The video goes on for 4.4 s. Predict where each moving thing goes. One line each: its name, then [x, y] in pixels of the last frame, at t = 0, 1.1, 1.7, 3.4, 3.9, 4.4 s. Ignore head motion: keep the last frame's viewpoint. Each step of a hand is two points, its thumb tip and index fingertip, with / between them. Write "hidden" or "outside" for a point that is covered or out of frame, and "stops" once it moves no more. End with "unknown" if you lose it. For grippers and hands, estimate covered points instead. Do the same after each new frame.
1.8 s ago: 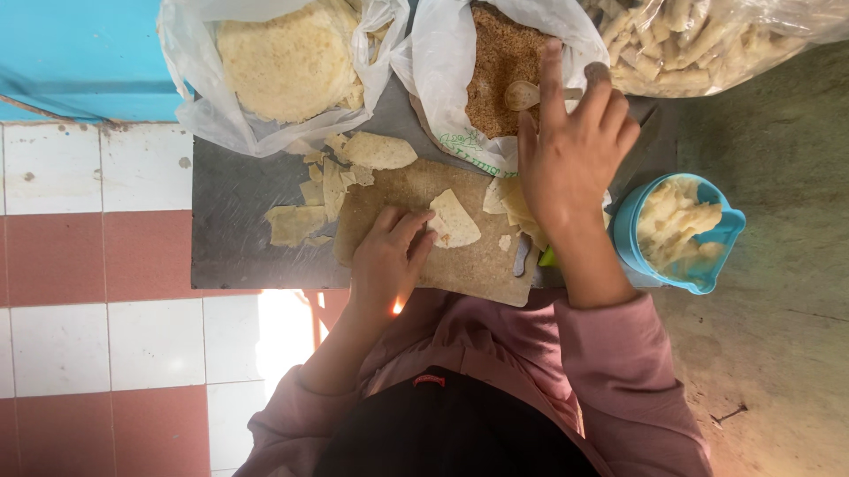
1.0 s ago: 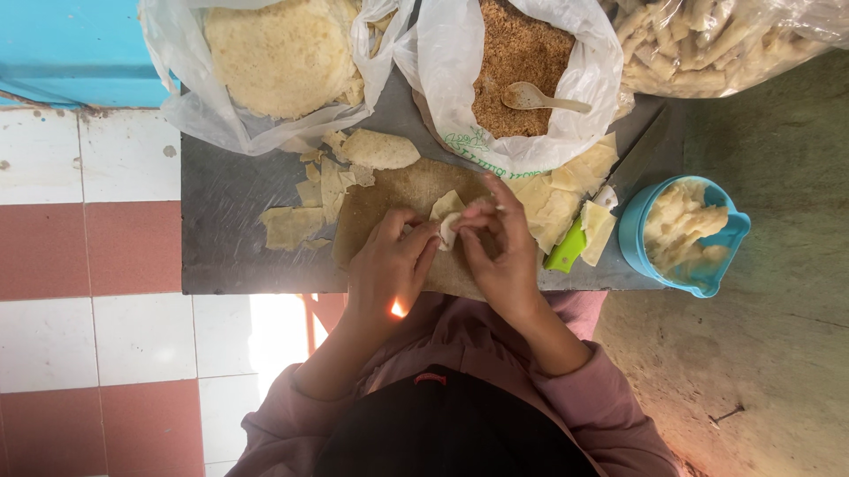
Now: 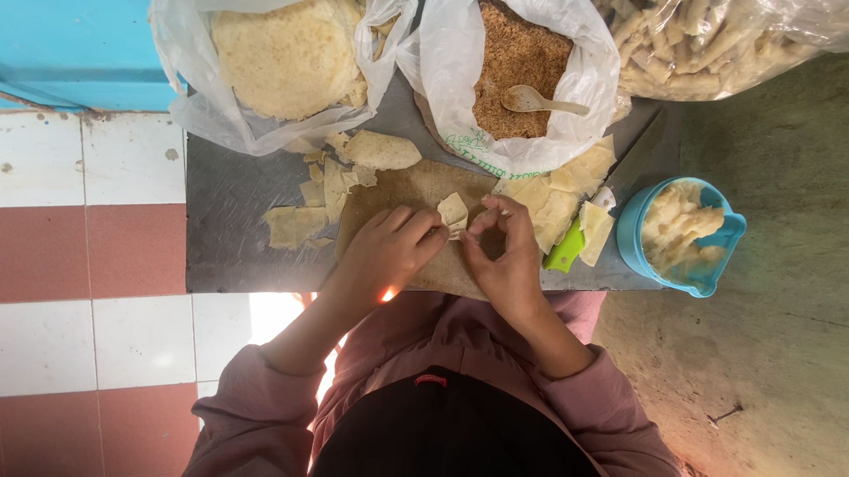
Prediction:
triangular pastry wrapper: [383, 150] [383, 150] [383, 150] [383, 150] [394, 152] [415, 186]
left hand: [432, 250]/[440, 233] [439, 218]/[439, 212] [427, 253]/[435, 210] [329, 200]/[301, 160] [382, 170]/[381, 147] [392, 181]/[412, 181]
right hand: [466, 235]/[489, 201] [465, 222]/[473, 194] [462, 244]/[464, 208] unknown

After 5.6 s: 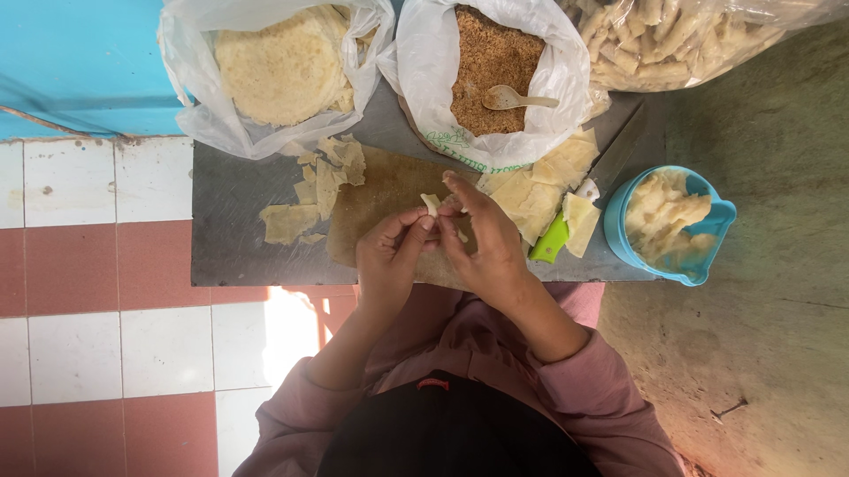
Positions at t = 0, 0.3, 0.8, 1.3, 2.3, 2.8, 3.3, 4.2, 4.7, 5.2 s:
triangular pastry wrapper: [431, 205] [431, 213] [436, 216] [464, 237] [482, 238] [483, 243] [483, 231] [420, 221] [447, 243] [457, 256]
thin pastry wrapper sheet: hidden hidden hidden hidden hidden hidden hidden [553, 214] [601, 176] [538, 195]
left hand: [425, 223]/[433, 212] [432, 229]/[432, 213] [429, 221]/[427, 200] [456, 236]/[450, 221] [470, 251]/[470, 240] [474, 254]/[474, 242] [471, 257]/[471, 245] [376, 218]/[394, 211] [450, 252]/[432, 192] [453, 255]/[457, 180]
right hand: [442, 220]/[453, 176] [446, 224]/[468, 168] [465, 243]/[490, 187] [485, 247]/[508, 184] [497, 255]/[512, 194] [492, 255]/[511, 193] [486, 258]/[518, 200] [585, 208]/[614, 194] [543, 198]/[580, 152] [575, 196]/[601, 130]

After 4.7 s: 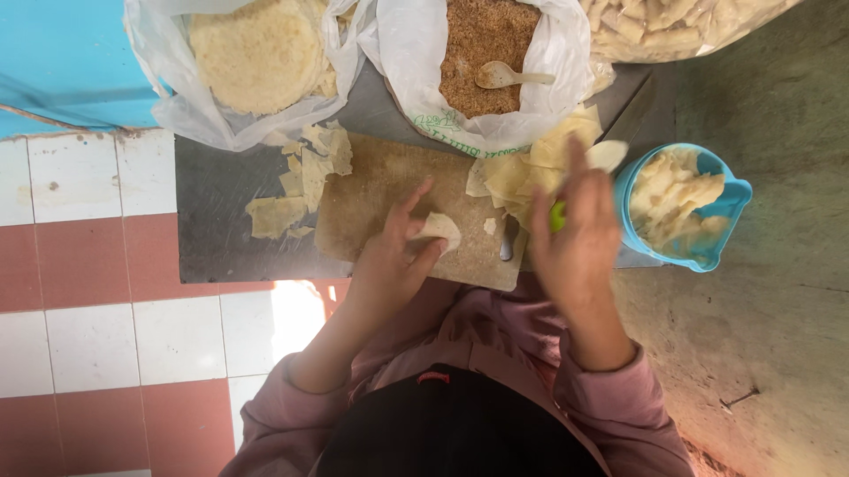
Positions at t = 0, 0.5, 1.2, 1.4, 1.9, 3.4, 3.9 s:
triangular pastry wrapper: [439, 232] [449, 246] [430, 220] [433, 217] [421, 213] stops
thin pastry wrapper sheet: [604, 156] [535, 179] stops
left hand: [441, 242]/[420, 180] [443, 246]/[445, 166] [397, 228]/[399, 209] [401, 211]/[407, 196] [348, 176]/[338, 156] [367, 225]/[344, 184] [404, 260]/[404, 255]
right hand: [538, 182]/[576, 131] [572, 180]/[597, 106] [457, 221]/[474, 170] [462, 221]/[482, 173] [468, 207]/[485, 161] [432, 253]/[438, 196] [443, 243]/[453, 194]

